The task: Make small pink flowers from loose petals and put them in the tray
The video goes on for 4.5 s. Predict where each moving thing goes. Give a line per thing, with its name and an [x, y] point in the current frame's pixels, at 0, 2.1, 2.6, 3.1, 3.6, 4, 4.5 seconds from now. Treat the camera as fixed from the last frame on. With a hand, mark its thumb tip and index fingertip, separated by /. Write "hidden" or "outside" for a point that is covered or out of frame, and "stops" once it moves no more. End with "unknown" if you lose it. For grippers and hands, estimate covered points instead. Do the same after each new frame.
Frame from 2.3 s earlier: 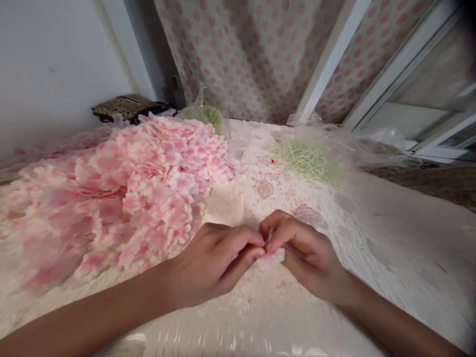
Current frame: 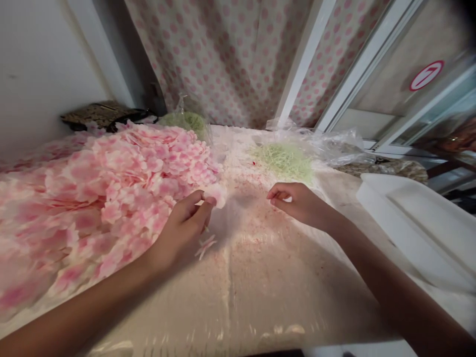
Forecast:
small pink petal flower: [216, 195] [122, 173] [150, 182] [152, 184] [151, 182] [150, 180] [160, 184]
small clump of green flower centers: hidden hidden hidden hidden hidden [187, 124] [259, 184]
left hand: [216, 199]/[206, 219] [111, 174]/[115, 177] [132, 189]/[141, 189] [135, 190]/[144, 190] [135, 188]/[144, 189] [134, 186]/[143, 187] [149, 185]/[152, 186]

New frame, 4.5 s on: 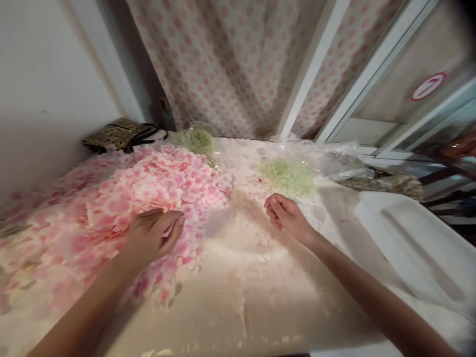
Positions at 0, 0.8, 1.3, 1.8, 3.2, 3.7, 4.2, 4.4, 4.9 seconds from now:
small pink petal flower: [189, 217] [249, 233] [252, 245] [255, 247] [254, 246] [259, 248] [260, 251] [261, 262] [268, 251]
small clump of green flower centers: [271, 210] [276, 224] [271, 226] stops
left hand: [180, 219]/[183, 221] [242, 230]/[239, 232] [243, 243]/[245, 244] [245, 246]/[247, 248] [245, 247]/[248, 247] [251, 249]/[247, 262] [255, 256]/[254, 265] [259, 263]/[258, 267] [191, 242]/[189, 240]
right hand: [267, 194]/[266, 205] [282, 213]/[271, 209] [287, 211]/[279, 214] [283, 220]/[278, 216] [274, 244]/[260, 246] [268, 253]/[265, 257] [268, 258]/[271, 262] [265, 259]/[264, 255] [271, 247]/[268, 250]

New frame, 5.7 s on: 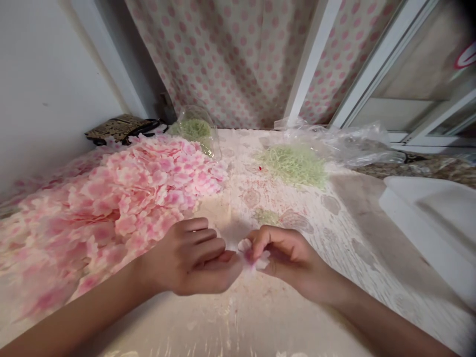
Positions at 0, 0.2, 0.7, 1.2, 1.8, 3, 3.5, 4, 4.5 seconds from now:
small pink petal flower: [254, 257] [250, 261] [248, 268] [256, 256] [248, 264] [225, 234] [224, 229] [213, 223] [219, 226]
left hand: [224, 248]/[221, 269] [221, 252]/[203, 285] [226, 265]/[203, 293] [224, 251]/[236, 242] [232, 260]/[238, 264] [216, 235]/[218, 243] [216, 230]/[217, 233] [209, 221]/[211, 224] [215, 221]/[215, 227]
right hand: [252, 264]/[254, 263] [253, 265]/[252, 270] [255, 267]/[248, 270] [258, 255]/[253, 262] [253, 260]/[243, 270] [321, 253]/[284, 257] [338, 245]/[293, 282] [278, 253]/outside [225, 328]/outside

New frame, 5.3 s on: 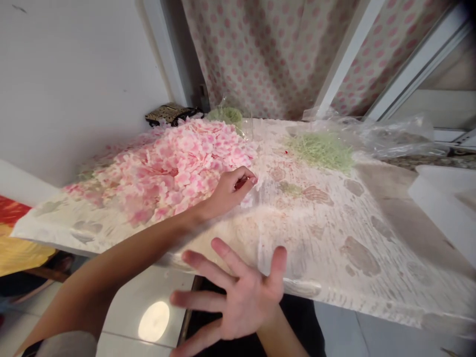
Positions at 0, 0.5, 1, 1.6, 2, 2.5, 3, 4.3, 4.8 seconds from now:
small pink petal flower: [257, 184] [259, 185] [259, 185] [260, 185] [260, 184] [260, 184] [261, 185] [263, 219] [263, 219]
left hand: [255, 179]/[253, 185] [259, 181]/[254, 186] [260, 181]/[254, 186] [260, 181]/[254, 186] [259, 181]/[255, 185] [259, 182]/[255, 186] [260, 182]/[256, 186] [259, 199]/[269, 198] [260, 203]/[249, 213]
right hand: [282, 249]/[222, 240] [262, 237]/[239, 221] [262, 241]/[241, 222] [258, 246]/[237, 221] [256, 242]/[238, 219] [255, 240]/[240, 215] [252, 241]/[239, 213] [278, 194]/[280, 204] [304, 194]/[302, 205]

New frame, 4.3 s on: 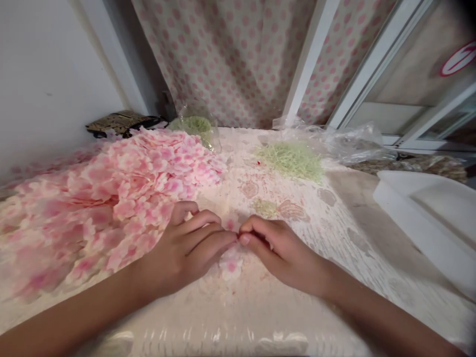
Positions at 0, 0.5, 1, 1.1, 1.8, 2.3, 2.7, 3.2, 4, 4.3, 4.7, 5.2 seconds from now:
small pink petal flower: [231, 265] [231, 265] [231, 254] [233, 246] [234, 232] [233, 231] [231, 232] [234, 238] [253, 230] [251, 236] [247, 245] [247, 226]
loose pink petal: hidden hidden hidden hidden hidden hidden [207, 216] [207, 216] [207, 223] [210, 222] [232, 225] [243, 220]
left hand: [224, 237]/[236, 235] [226, 243]/[214, 256] [225, 253]/[220, 258] [223, 244]/[218, 255] [232, 234]/[211, 248] [234, 234]/[219, 249] [236, 241]/[223, 257] [237, 240]/[223, 261] [206, 228]/[204, 224] [209, 220]/[204, 216] [236, 234]/[226, 236] [246, 229]/[239, 242]
right hand: [246, 230]/[250, 244] [280, 221]/[278, 236] [274, 212]/[269, 219] [274, 212]/[271, 216] [265, 214]/[264, 217] [254, 223]/[254, 222] [240, 241]/[238, 242] [242, 242]/[241, 242] [253, 231]/[249, 231] [255, 234]/[248, 239] [253, 241]/[244, 248] [257, 232]/[252, 231]

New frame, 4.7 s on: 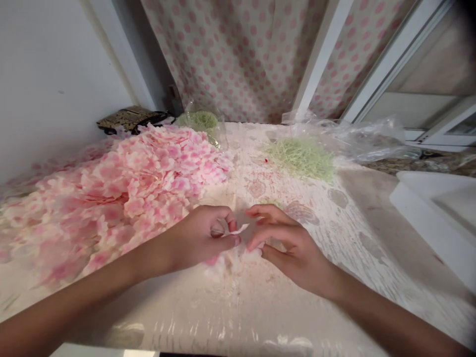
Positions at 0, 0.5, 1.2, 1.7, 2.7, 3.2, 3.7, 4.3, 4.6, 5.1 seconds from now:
small pink petal flower: [254, 251] [254, 234] [266, 229] [262, 255] [255, 275] [316, 247] [397, 211] stops
white plastic tray: [443, 223] [443, 223] [443, 223] [443, 223] [443, 223] hidden hidden [421, 241] stops
loose pink petal: [213, 266] [213, 266] [213, 266] [213, 266] [213, 266] [213, 266] [222, 270] [237, 247] [235, 222] [238, 223]
loose pink petal: [239, 229] [250, 225] hidden hidden hidden hidden hidden hidden hidden hidden
left hand: [243, 238]/[233, 239] [254, 234]/[246, 245] [244, 225]/[251, 223] [251, 245]/[247, 255] [245, 263]/[244, 276] [231, 238]/[227, 240] [220, 271]/[224, 279] [240, 250]/[242, 239] [237, 219]/[232, 225] [238, 220]/[234, 225]
right hand: [260, 245]/[251, 253] [265, 236]/[259, 236] [263, 228]/[267, 228] [268, 247]/[256, 255] [260, 262]/[248, 269] unknown

